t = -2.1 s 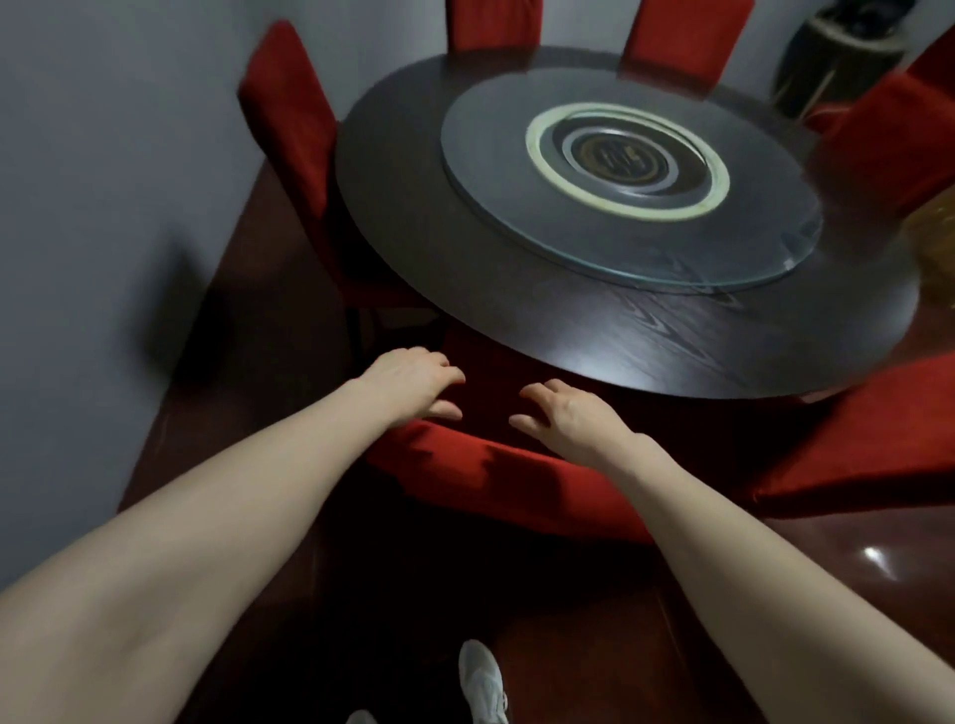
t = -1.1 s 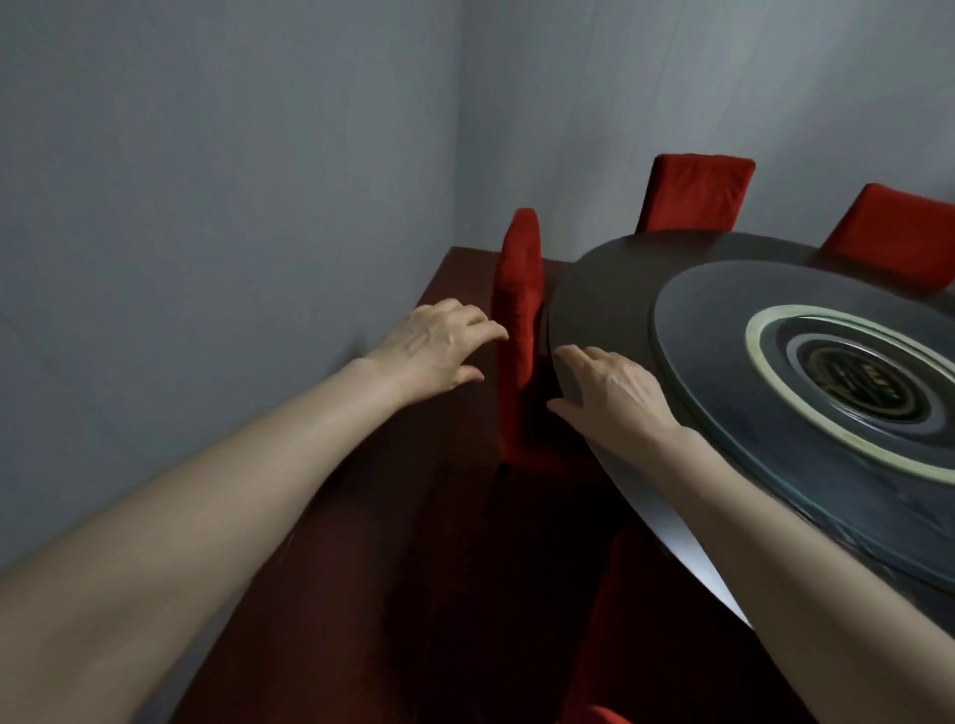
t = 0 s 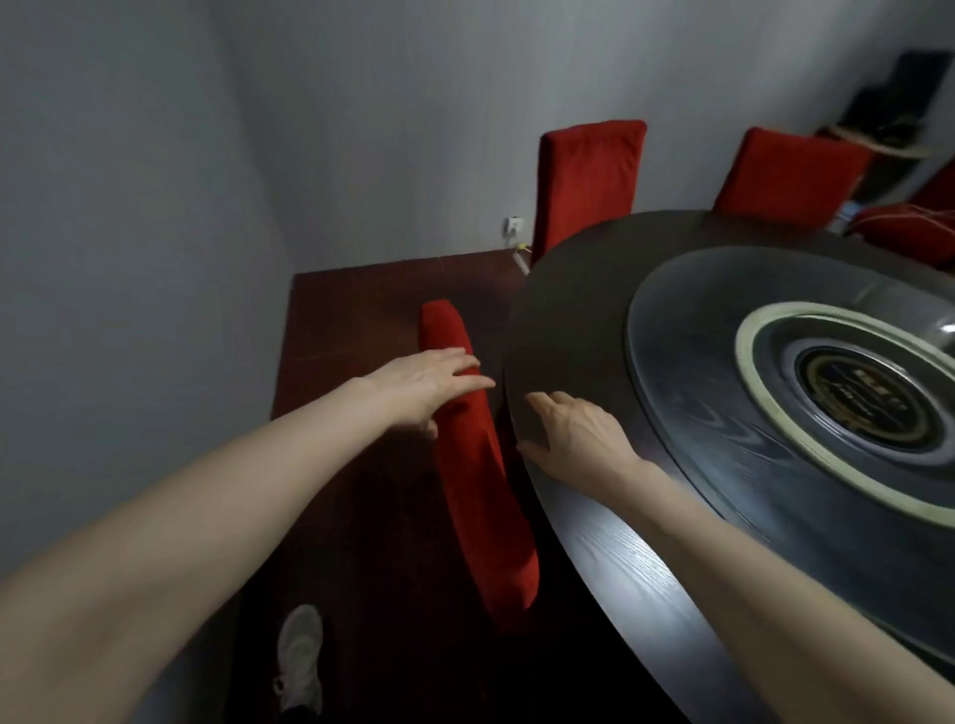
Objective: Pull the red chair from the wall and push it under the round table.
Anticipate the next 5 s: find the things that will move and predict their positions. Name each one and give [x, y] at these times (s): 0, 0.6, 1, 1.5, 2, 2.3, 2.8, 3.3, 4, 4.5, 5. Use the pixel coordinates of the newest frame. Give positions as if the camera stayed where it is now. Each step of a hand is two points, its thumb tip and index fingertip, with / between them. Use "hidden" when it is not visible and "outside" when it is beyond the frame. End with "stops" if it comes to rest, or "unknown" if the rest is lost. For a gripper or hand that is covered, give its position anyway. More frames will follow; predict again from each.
red covered chair: [477, 463] [462, 454] [472, 485] [468, 493] [555, 63] stops
left hand: [430, 432]/[489, 374] [444, 421]/[482, 406] [445, 442]/[482, 434] [436, 460]/[471, 444] [466, 390]/[480, 390] [472, 309]/[494, 304] [455, 188]/[482, 175] [487, 136]/[511, 120] [529, 94]/[551, 84] [571, 111]/[594, 103] [580, 138]/[597, 145]
right hand: [517, 440]/[531, 403] [426, 435]/[479, 419] [463, 482]/[472, 456] [456, 493]/[471, 461] [458, 409]/[484, 416] [487, 331]/[511, 312] [472, 201]/[492, 190] [497, 141]/[515, 129] [542, 106]/[557, 102] [566, 117]/[583, 119] [573, 125]/[579, 143]

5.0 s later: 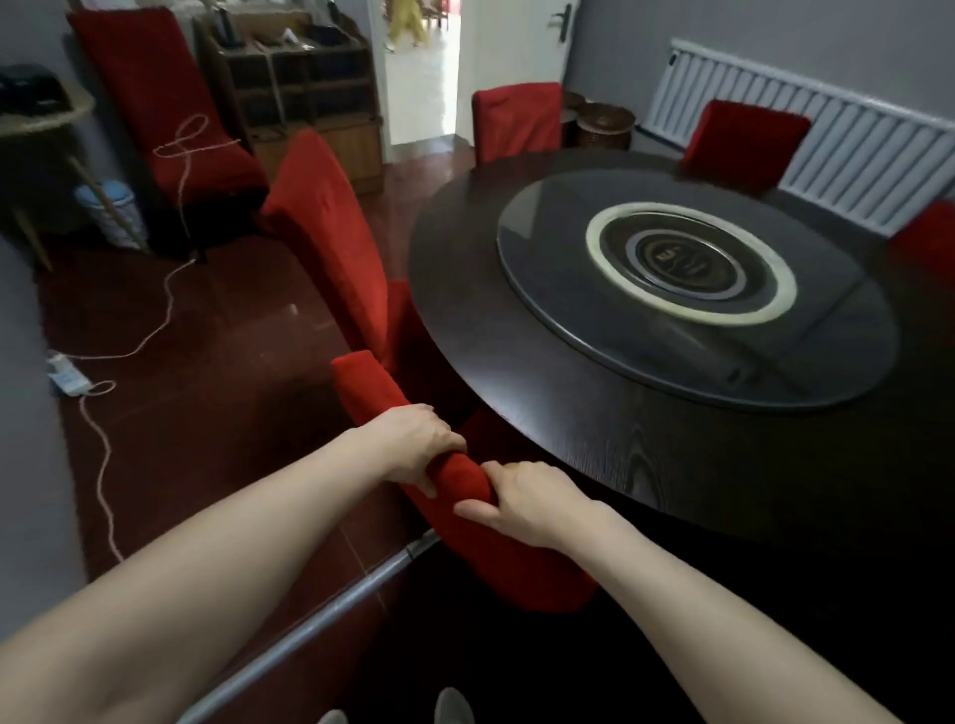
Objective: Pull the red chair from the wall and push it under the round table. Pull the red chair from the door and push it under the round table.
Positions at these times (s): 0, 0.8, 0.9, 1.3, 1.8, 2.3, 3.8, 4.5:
red covered chair: [463, 485] [470, 506] [472, 509] [456, 505] [462, 499] [466, 503] hidden hidden
left hand: [433, 494]/[459, 449] [431, 477]/[459, 449] [433, 479]/[459, 450] [417, 475]/[437, 449] [430, 469]/[453, 442] [428, 497]/[452, 449] [233, 117]/[252, 94] [231, 79]/[250, 60]
right hand: [456, 507]/[492, 487] [486, 523]/[486, 487] [488, 524]/[486, 487] [474, 519]/[467, 478] [481, 510]/[475, 472] [473, 516]/[477, 477] [270, 122]/[279, 114] [246, 91]/[269, 84]

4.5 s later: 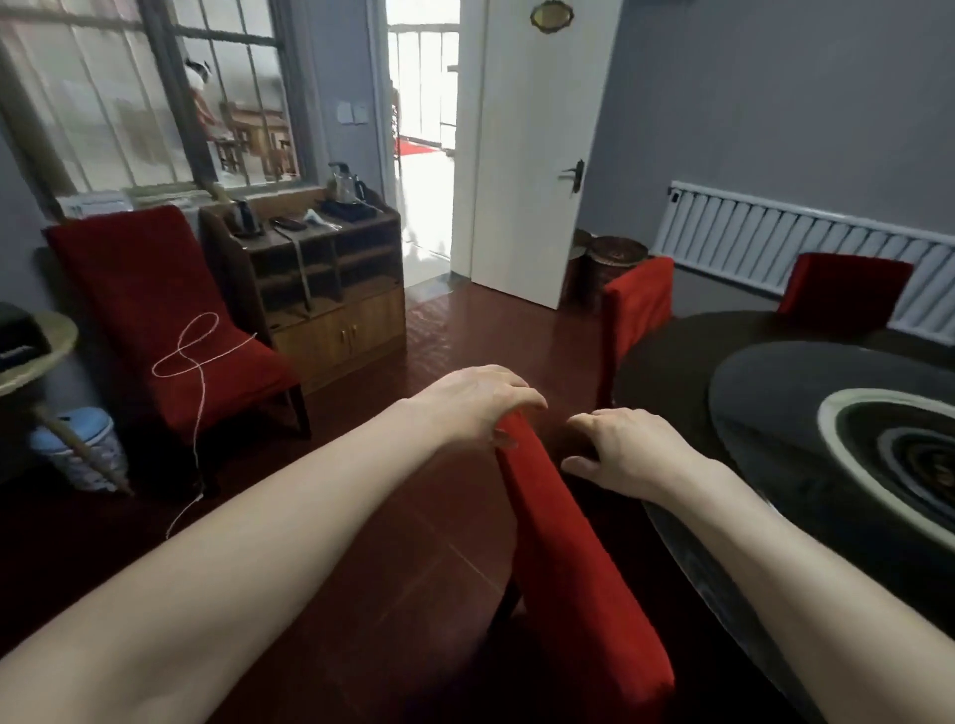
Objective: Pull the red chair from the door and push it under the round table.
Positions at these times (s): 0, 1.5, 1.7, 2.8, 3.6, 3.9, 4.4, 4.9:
red covered chair: [579, 567] [574, 571] [567, 566] [558, 549] [561, 539] [569, 554] [595, 594] [589, 591]
left hand: [520, 438]/[547, 400] [521, 492]/[571, 485] [523, 480]/[568, 480] [514, 471]/[559, 472] [517, 455]/[555, 459] [521, 469]/[562, 471] [538, 500]/[582, 498] [538, 503]/[585, 490]
right hand: [558, 459]/[566, 425] [557, 575]/[605, 556] [556, 567]/[595, 554] [544, 561]/[576, 541] [551, 551]/[567, 529] [565, 569]/[575, 542] [600, 609]/[611, 577] [601, 606]/[613, 572]

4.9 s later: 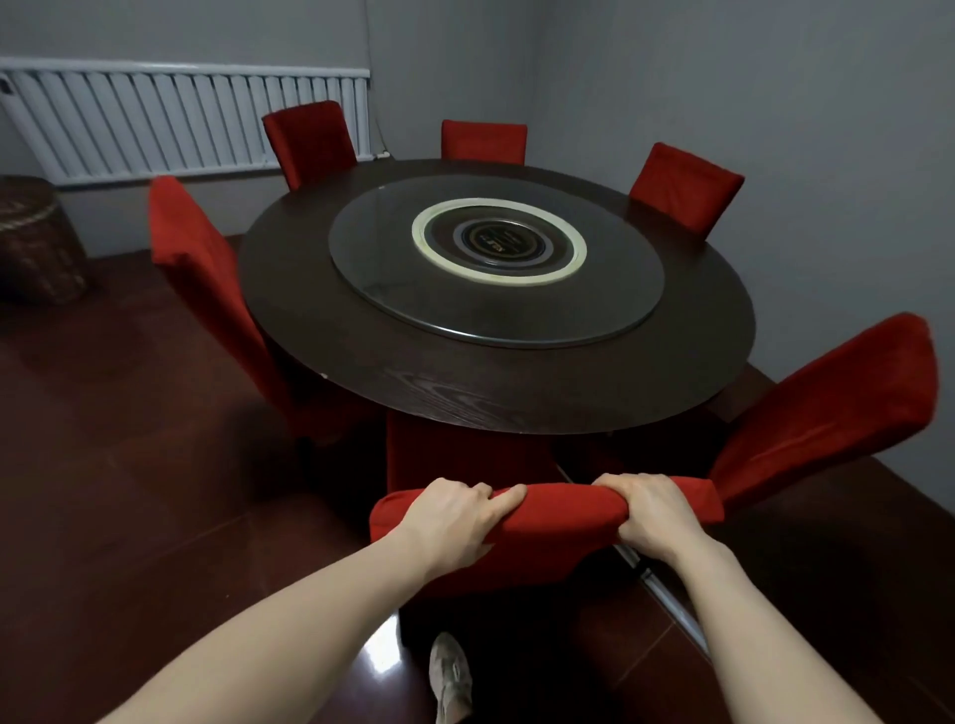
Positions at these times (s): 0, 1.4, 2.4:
red covered chair: [549, 525] [514, 539] [589, 498]
left hand: [499, 536]/[524, 473] [454, 550]/[473, 498] [549, 533]/[553, 465]
right hand: [623, 523]/[589, 494] [587, 543]/[560, 514] [648, 505]/[618, 457]

